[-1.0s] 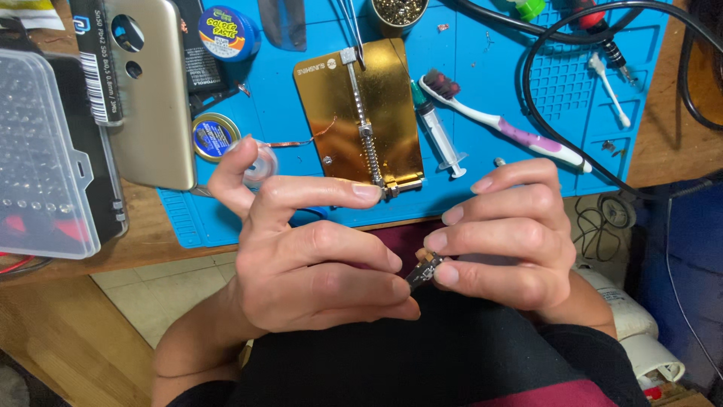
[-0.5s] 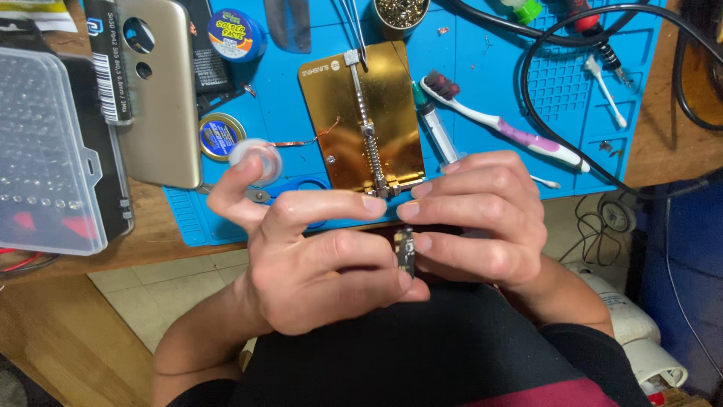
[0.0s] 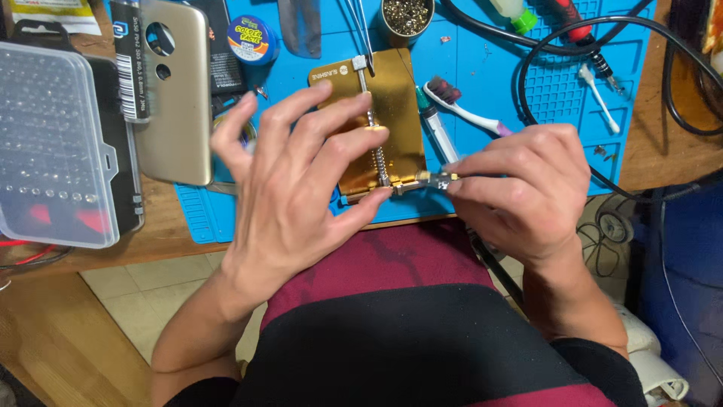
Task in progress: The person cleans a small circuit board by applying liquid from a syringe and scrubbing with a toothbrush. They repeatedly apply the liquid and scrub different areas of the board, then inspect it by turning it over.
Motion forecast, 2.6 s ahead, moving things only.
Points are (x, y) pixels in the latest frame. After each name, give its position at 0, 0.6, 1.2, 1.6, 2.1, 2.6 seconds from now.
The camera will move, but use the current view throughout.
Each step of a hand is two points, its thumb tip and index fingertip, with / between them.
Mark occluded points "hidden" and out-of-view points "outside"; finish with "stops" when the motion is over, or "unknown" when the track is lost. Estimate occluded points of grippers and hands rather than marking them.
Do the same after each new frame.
small black circuit board: (435, 182) (412, 192) (385, 189) (383, 189) (386, 177) (384, 179)
left hand: (391, 183)/(375, 132) (391, 161)/(389, 135) (386, 149)/(371, 142) (383, 157)/(371, 139) (366, 135)/(369, 125) (372, 140)/(367, 122)
right hand: (447, 188)/(452, 185) (423, 191)/(437, 191) (400, 187)/(412, 184) (398, 182)/(422, 186) (396, 166)/(430, 177) (395, 178)/(410, 171)

